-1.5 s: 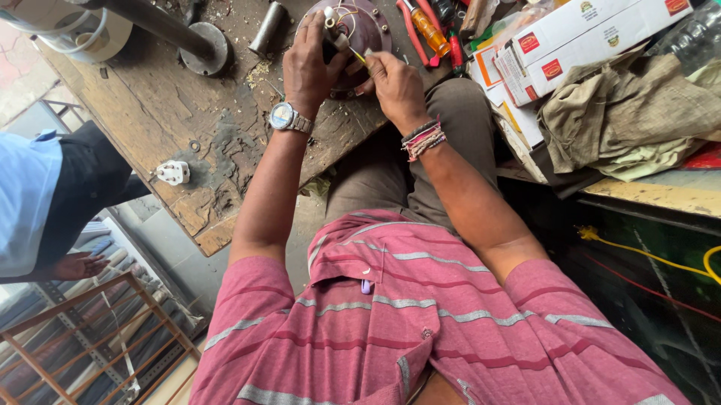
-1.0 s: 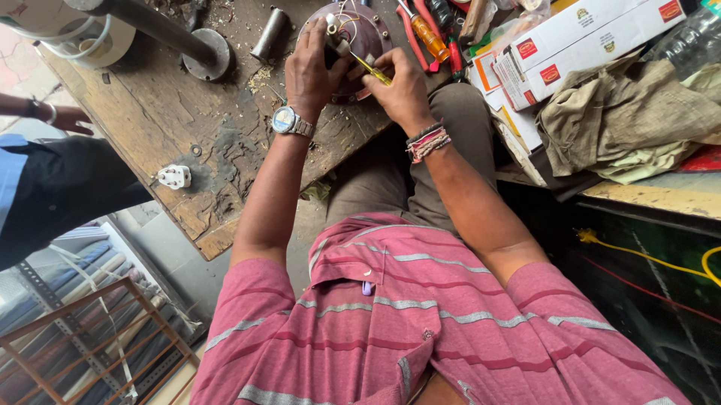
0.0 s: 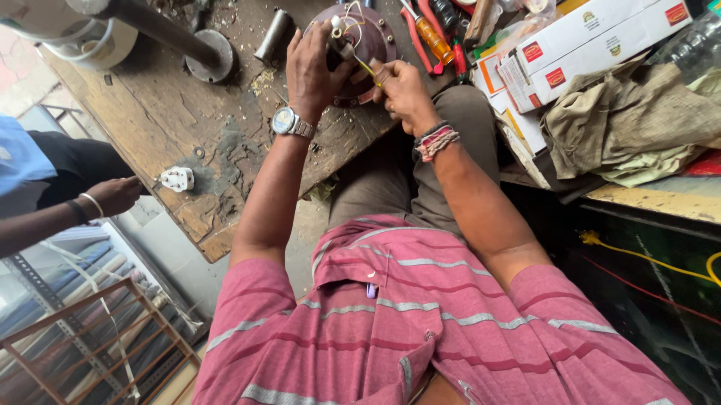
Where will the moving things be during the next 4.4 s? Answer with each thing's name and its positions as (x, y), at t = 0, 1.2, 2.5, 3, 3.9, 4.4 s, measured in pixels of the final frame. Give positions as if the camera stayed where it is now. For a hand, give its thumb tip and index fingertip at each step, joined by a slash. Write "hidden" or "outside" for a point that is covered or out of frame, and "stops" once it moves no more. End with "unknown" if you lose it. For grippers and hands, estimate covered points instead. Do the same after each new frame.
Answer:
yellow screwdriver: (370, 71) (369, 69) (375, 33) (367, 36) (386, 37) (388, 39)
left hand: (349, 60)/(328, 20) (349, 58)/(329, 22) (361, 69)/(349, 58) (353, 68)/(358, 63) (341, 60)/(329, 12) (342, 59)/(336, 13)
right hand: (371, 68)/(377, 83) (376, 71)/(378, 76) (365, 46)/(361, 39) (361, 62)/(354, 52) (361, 48)/(376, 45) (362, 43)/(381, 45)

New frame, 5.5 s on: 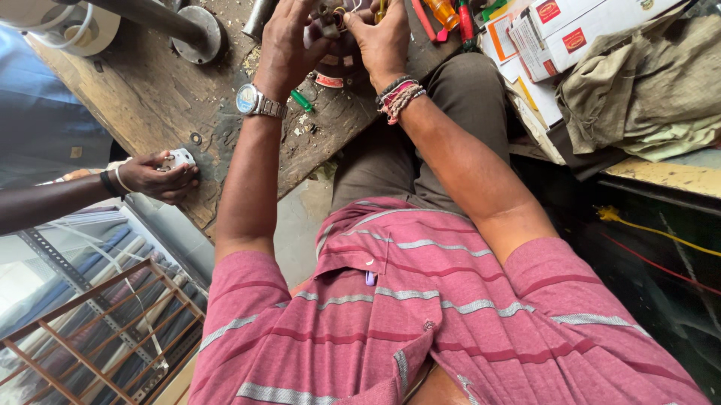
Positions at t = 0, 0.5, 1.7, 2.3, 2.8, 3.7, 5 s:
yellow screwdriver: (381, 10) (375, 9) (356, 1) (343, 42) (338, 53) (349, 48) (367, 66)
maroon ceiling fan motor: (342, 35) (343, 34) (336, 32) (335, 45) stops
left hand: (327, 40)/outside (325, 38)/outside (326, 36)/(339, 7) (318, 46)/outside (318, 46)/(308, 2) (332, 44)/(331, 33) (331, 39)/(333, 24)
right hand: (346, 12)/(370, 10) (344, 13)/(366, 8) (343, 22)/outside (348, 41)/(338, 28) (343, 45)/(330, 32) (341, 42)/(350, 32) (361, 66)/(363, 52)

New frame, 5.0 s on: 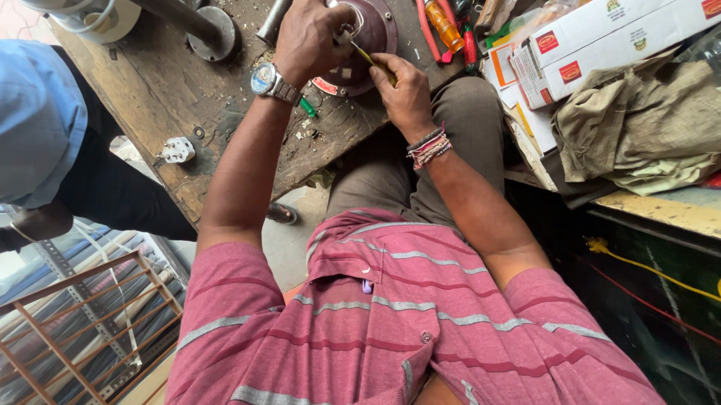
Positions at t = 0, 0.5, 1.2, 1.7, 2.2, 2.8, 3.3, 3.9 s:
yellow screwdriver: (379, 66) (378, 64) (376, 66) (368, 55) (366, 50) (379, 10) (376, 7) (439, 113)
left hand: (345, 37)/(349, 22) (344, 38)/(350, 21) (346, 33)/(352, 22) (351, 35)/(352, 16) (345, 33)/(353, 4) (342, 46)/outside (350, 41)/outside (343, 33)/outside
right hand: (372, 66)/(375, 53) (363, 60)/(383, 50) (362, 71)/(382, 57) (368, 63)/(378, 53) (368, 63)/(374, 50) (371, 29)/(376, 14) (363, 21)/(372, 19) (429, 108)/(429, 93)

